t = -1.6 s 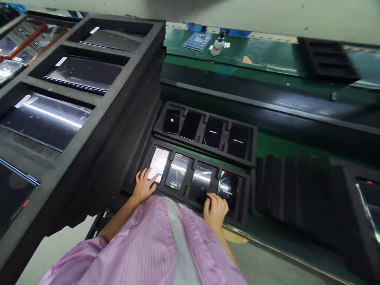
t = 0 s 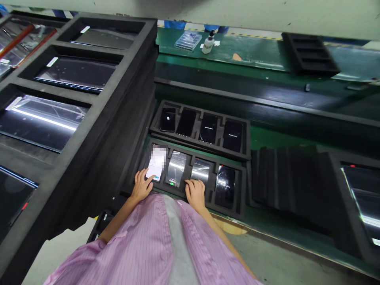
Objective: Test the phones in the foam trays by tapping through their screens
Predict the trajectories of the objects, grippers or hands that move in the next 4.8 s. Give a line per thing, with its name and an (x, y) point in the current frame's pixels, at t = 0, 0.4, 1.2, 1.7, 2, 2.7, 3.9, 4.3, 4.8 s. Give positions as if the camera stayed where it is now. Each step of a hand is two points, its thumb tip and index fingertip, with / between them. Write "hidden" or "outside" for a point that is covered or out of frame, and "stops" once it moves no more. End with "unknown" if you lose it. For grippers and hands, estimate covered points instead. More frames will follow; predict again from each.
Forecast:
left hand: (150, 182)/(155, 176) (150, 182)/(154, 176) (151, 183)/(156, 178) (151, 182)/(157, 177) (150, 182)/(156, 176) (157, 169)/(156, 160) (163, 133)/(161, 123) (161, 129)/(157, 120) (154, 129)/(152, 122)
right hand: (187, 185)/(184, 182) (188, 185)/(184, 182) (188, 185)/(184, 182) (188, 185)/(184, 183) (189, 186)/(184, 182) (226, 188)/(237, 186) (224, 185)/(233, 182) stops

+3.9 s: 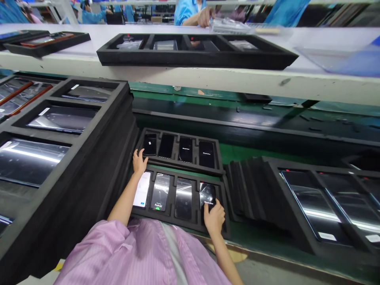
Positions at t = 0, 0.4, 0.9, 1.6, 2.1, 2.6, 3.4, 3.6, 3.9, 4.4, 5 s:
black foam tray with four phones: (176, 148) (176, 148) (176, 148) (176, 148) (176, 148) (177, 148) (174, 200) (176, 198) (175, 199) (175, 199) hidden
black foam tray with four phones: hidden hidden hidden hidden hidden hidden (178, 151) (178, 151) (178, 151) (181, 151) (178, 196)
left hand: (146, 157)/(144, 149) (144, 154)/(140, 146) (138, 154)/(136, 148) (143, 185)/(138, 176) (141, 160)/(139, 154) (141, 147)/(136, 148) (124, 196)/(121, 201) (128, 188)/(123, 190) (144, 152)/(142, 149) (140, 146)/(139, 145) (128, 199)/(122, 187)
right hand: (207, 203)/(215, 199) (208, 203)/(216, 200) (208, 204)/(216, 200) (203, 202)/(214, 199) (212, 181)/(218, 177) (216, 159)/(220, 161) (230, 221)/(228, 225) (221, 187)/(224, 183) (215, 162)/(221, 162) (226, 161)/(230, 162) (230, 208)/(236, 207)

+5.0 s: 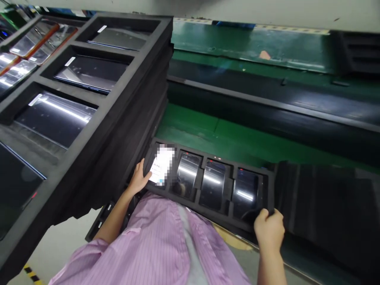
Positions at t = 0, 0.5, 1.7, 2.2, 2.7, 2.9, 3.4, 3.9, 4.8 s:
left hand: (148, 170)/(144, 158) (147, 173)/(144, 158) (147, 170)/(145, 158) (147, 170)/(144, 158) (149, 170)/(146, 157) (151, 167)/(153, 159) (194, 181)/(192, 164) (196, 172)/(197, 156) (180, 176)/(182, 165)
right hand: (262, 208)/(269, 209) (264, 209)/(274, 206) (162, 188)/(161, 179) (162, 188)/(160, 180) (163, 187)/(160, 180) (164, 186)/(161, 179) (243, 197)/(264, 198) (233, 186)/(264, 185) (204, 177)/(228, 172)

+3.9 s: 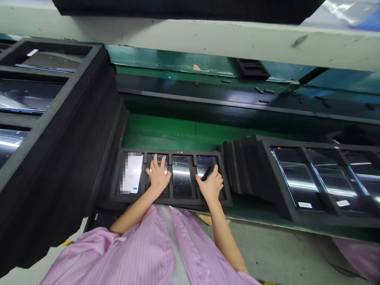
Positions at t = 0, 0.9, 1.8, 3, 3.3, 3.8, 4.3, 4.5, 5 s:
left hand: (166, 171)/(164, 157) (153, 179)/(152, 169) (154, 189)/(159, 185) (121, 189)/(116, 173) (121, 189)/(116, 173) (122, 189)/(116, 173) (121, 190)/(117, 173) (120, 189)/(116, 173) (126, 190)/(131, 183)
right hand: (198, 174)/(217, 166) (174, 174)/(191, 164) (189, 186)/(185, 186) (138, 191)/(136, 187) (139, 190)/(137, 186) (139, 191)/(138, 187) (138, 193)/(136, 189) (139, 193)/(136, 189) (172, 191)/(166, 189)

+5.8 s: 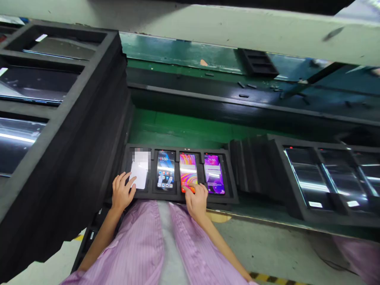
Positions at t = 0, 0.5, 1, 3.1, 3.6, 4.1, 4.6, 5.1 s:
right hand: (187, 192)/(180, 187) (215, 181)/(209, 174) (217, 182)/(214, 174) (214, 188)/(209, 181) (214, 187)/(208, 180) (189, 185)/(182, 178) (181, 183)/(175, 178) (176, 185)/(170, 183)

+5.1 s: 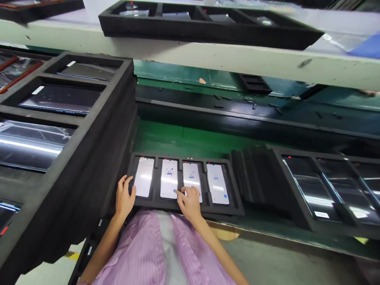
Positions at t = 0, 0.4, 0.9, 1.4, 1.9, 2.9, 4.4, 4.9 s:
right hand: (180, 195)/(173, 192) (205, 202)/(200, 195) (229, 202)/(226, 198) (180, 195)/(174, 189) (165, 192)/(159, 188) (153, 192)/(150, 188) stops

